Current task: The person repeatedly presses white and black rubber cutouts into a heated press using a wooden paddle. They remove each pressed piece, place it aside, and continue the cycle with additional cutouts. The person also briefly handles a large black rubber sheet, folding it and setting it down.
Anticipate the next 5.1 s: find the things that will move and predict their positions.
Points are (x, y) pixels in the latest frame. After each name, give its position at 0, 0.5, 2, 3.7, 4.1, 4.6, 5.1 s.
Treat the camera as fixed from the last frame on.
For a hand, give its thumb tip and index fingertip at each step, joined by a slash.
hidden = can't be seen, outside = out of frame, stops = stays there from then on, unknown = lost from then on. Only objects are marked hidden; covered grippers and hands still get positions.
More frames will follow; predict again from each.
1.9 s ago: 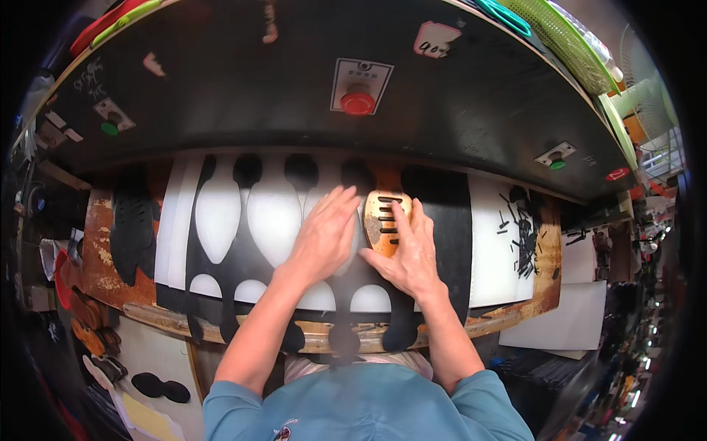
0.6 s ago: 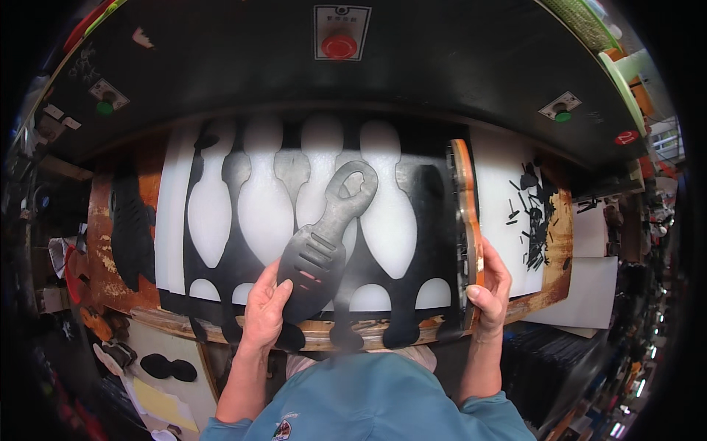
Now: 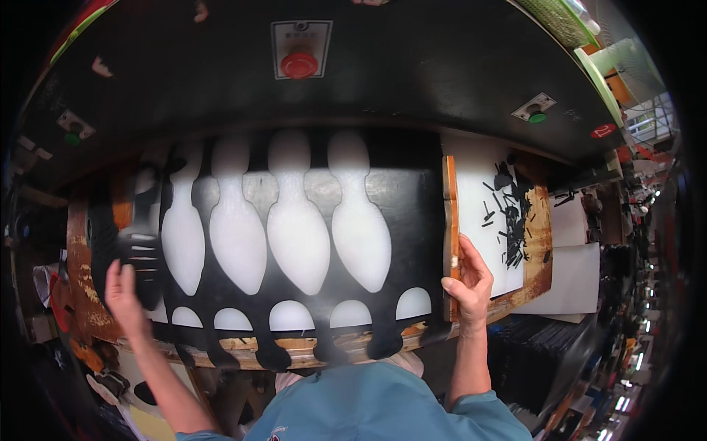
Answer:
orange wooden sole-shaped cutting die: (450, 234) (472, 246) (403, 218) (396, 217) (404, 253) (434, 282) (551, 277)
black slotted rubber sole: (141, 237) (129, 352) stops
worn wooden sliding press tray with white cutting board: (313, 256) (313, 256) (328, 266) (326, 248) (337, 292) stops
left hand: (124, 271)/(120, 260) (365, 194)/(362, 159) (312, 350)/(311, 352) (315, 325)/(308, 334) (357, 343)/(357, 335) (376, 300)/(374, 278) (366, 301)/(371, 282)
right hand: (444, 280)/(456, 237) (478, 289)/(474, 246) (405, 265)/(435, 232) (451, 282)/(451, 283) (406, 317)/(436, 279) (446, 348)/(445, 294) (564, 334)/(559, 304)

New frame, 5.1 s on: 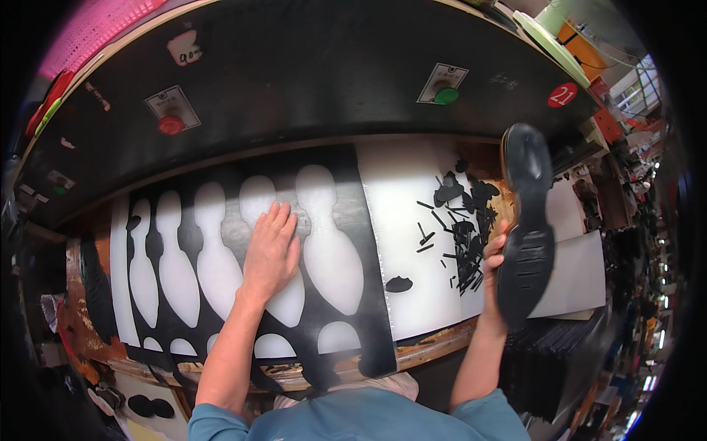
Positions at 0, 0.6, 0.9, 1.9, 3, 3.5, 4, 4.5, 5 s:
orange wooden sole-shaped cutting die: (508, 204) (516, 214) (496, 233) (434, 255) (388, 270) (375, 248) (385, 246) (373, 253) (349, 253)
black slotted rubber sole: (528, 226) (503, 243) (512, 234) hidden (247, 291) (184, 274) (100, 284) (99, 293) (99, 293)
left hand: (292, 241)/(293, 216) (295, 240)/(293, 217) (296, 240)/(293, 218) (290, 237)/(291, 215) (225, 336)/(237, 321) (159, 316)/(158, 299) (101, 294)/(89, 287) (139, 221)/(139, 213) (314, 154)/(320, 126)
right hand: (548, 266)/(522, 222) (547, 270)/(505, 232) (523, 257)/(502, 227) (443, 279)/(471, 254) (379, 327)/(383, 272) (366, 310)/(378, 267) (378, 307)/(389, 265) (357, 313)/(372, 273) (336, 312)/(356, 272)

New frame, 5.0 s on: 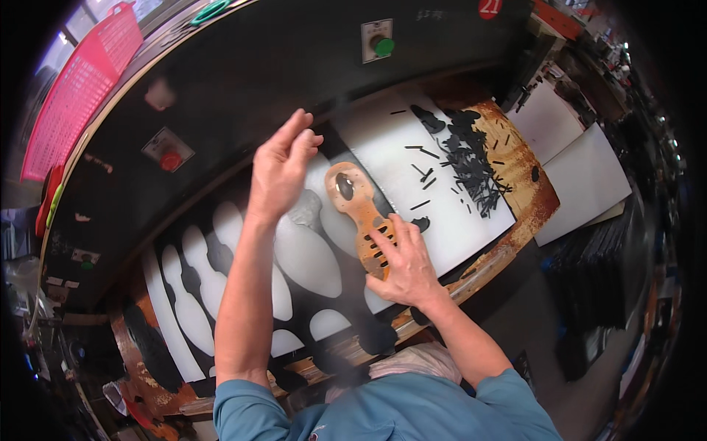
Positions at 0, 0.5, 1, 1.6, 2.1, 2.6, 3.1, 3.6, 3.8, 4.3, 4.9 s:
orange wooden sole-shaped cutting die: (365, 218) (354, 217) (399, 233) (297, 262) (229, 274) (239, 274) (242, 280) (248, 295) (248, 295) hidden hidden
large black rubber sheet: (282, 270) (263, 262) (273, 253) (290, 272) (305, 270) stops
worn wooden sliding press tray with white cutting board: (331, 254) (331, 254) (331, 254) (331, 254) (331, 254) (331, 254) (331, 254) (325, 279) (327, 279) (312, 272) (296, 275)
left hand: (294, 139)/(290, 115) (256, 215)/(239, 210) (293, 289)/(273, 278) (289, 351)/(282, 335) (218, 310)/(199, 293) (219, 307)/(205, 293) (219, 328)/(214, 319) (285, 357)/(281, 366) (279, 347)/(278, 358) (252, 316)/(251, 331) (267, 319)/(265, 331)
right hand: (370, 274)/(375, 229) (373, 270)/(370, 228) (419, 290)/(409, 240) (323, 326)/(302, 287) (244, 316)/(219, 291) (267, 323)/(233, 287) (279, 324)/(258, 293) (352, 248)/(352, 243) (477, 136)/(469, 138) (388, 245)/(395, 250) (398, 240)/(401, 242)

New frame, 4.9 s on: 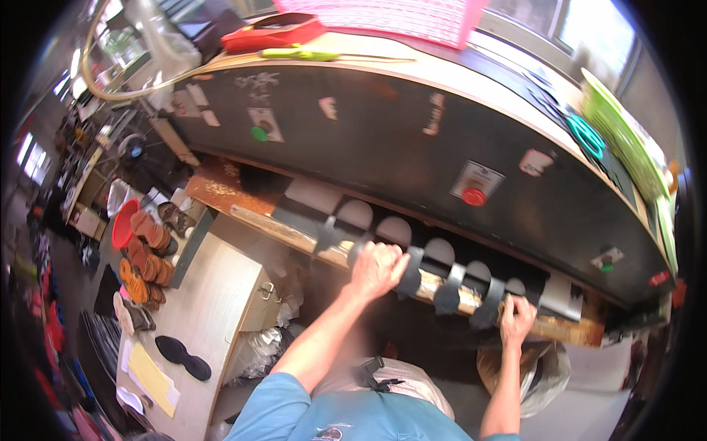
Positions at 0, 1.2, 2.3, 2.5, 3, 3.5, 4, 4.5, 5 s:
orange wooden sole-shaped cutting die: hidden (420, 257) (447, 290) (445, 290) (425, 276) (429, 283) (431, 303) hidden hidden
black slotted rubber sole: hidden (439, 267) (322, 268) (232, 224) (223, 221) stops
worn wooden sliding press tray with white cutting board: (409, 262) (373, 284) (373, 284) (373, 284) (373, 284) (373, 284) (405, 319) (419, 336) (416, 335)
left hand: (406, 258)/(394, 263) (359, 283)/(354, 262) (294, 275)/(291, 261) (240, 235)/(230, 221) (337, 267)/(335, 244) (329, 308)/(335, 301) (368, 343)/(369, 343) (380, 319)/(382, 320) (383, 321)/(380, 320)
right hand: (510, 299)/(509, 303) (418, 293)/(422, 255) (428, 341)/(455, 303) (428, 344)/(454, 309) (422, 329)/(433, 295) (430, 343)/(457, 309) (453, 329)/(473, 310) (585, 345)/(581, 342) (523, 352)/(521, 356)

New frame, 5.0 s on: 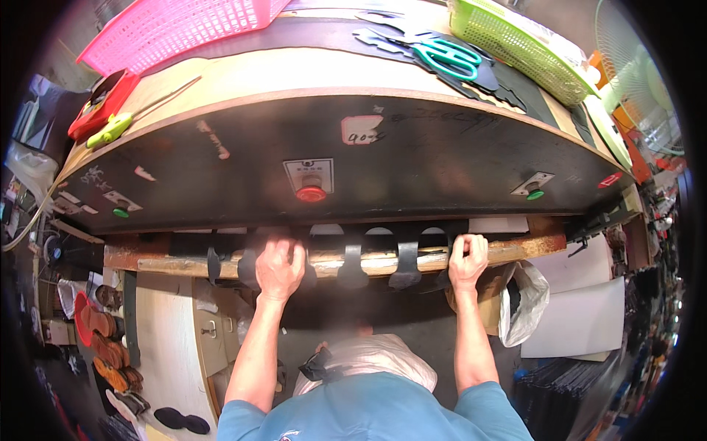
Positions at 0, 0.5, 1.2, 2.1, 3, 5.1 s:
orange wooden sole-shaped cutting die: hidden hidden (338, 254) (330, 313) (386, 292) (379, 309)
black slotted rubber sole: hidden hidden hidden (343, 301) (232, 287) (158, 386)
worn wooden sliding press tray with white cutting board: (337, 254) (331, 256) (295, 290) (295, 290) (295, 290) (345, 341)
left hand: (297, 245)/(294, 245) (300, 241)/(295, 239) (295, 291)/(291, 287) (376, 377)/(351, 321) (213, 317)/(208, 303) (319, 370)/(315, 371)
right hand: (460, 238)/(460, 243) (462, 235)/(463, 237) (407, 288)/(418, 265) (358, 357)/(358, 307) (404, 345)/(409, 304) (392, 332)/(416, 298)

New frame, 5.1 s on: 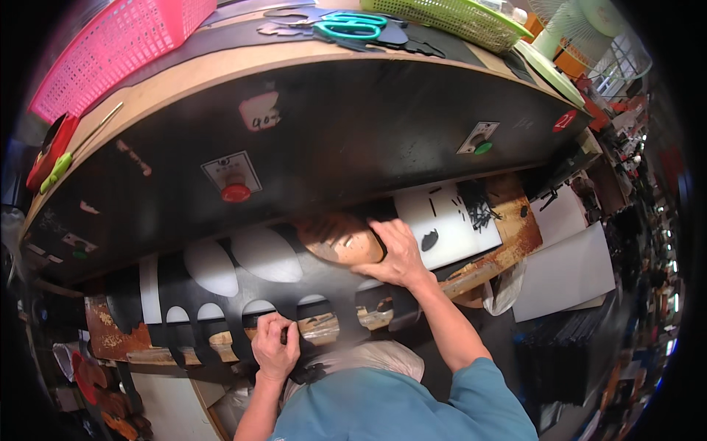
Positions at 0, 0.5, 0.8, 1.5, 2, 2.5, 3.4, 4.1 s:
orange wooden sole-shaped cutting die: (337, 239) hidden hidden hidden (347, 275) (336, 312) (380, 341) (397, 302)
black slotted rubber sole: hidden hidden hidden hidden hidden hidden (278, 375) (143, 363)
worn wooden sliding press tray with white cutting board: (315, 292) (321, 291) (313, 288) (298, 291) (318, 312) stops
left hand: (293, 326)/(288, 325) (279, 294)/(275, 295) (274, 288)/(270, 287) (281, 293)/(277, 294) (289, 335)/(285, 330) (289, 333)/(270, 313) (267, 400)/(269, 382) (153, 382)/(145, 374)
right hand: (358, 269)/(372, 225) (482, 184)/(482, 187) (435, 235)/(435, 237) (426, 245)/(426, 245) (390, 305)/(399, 275) (386, 359)/(359, 315) (397, 392)/(391, 341) (411, 353)/(415, 319)

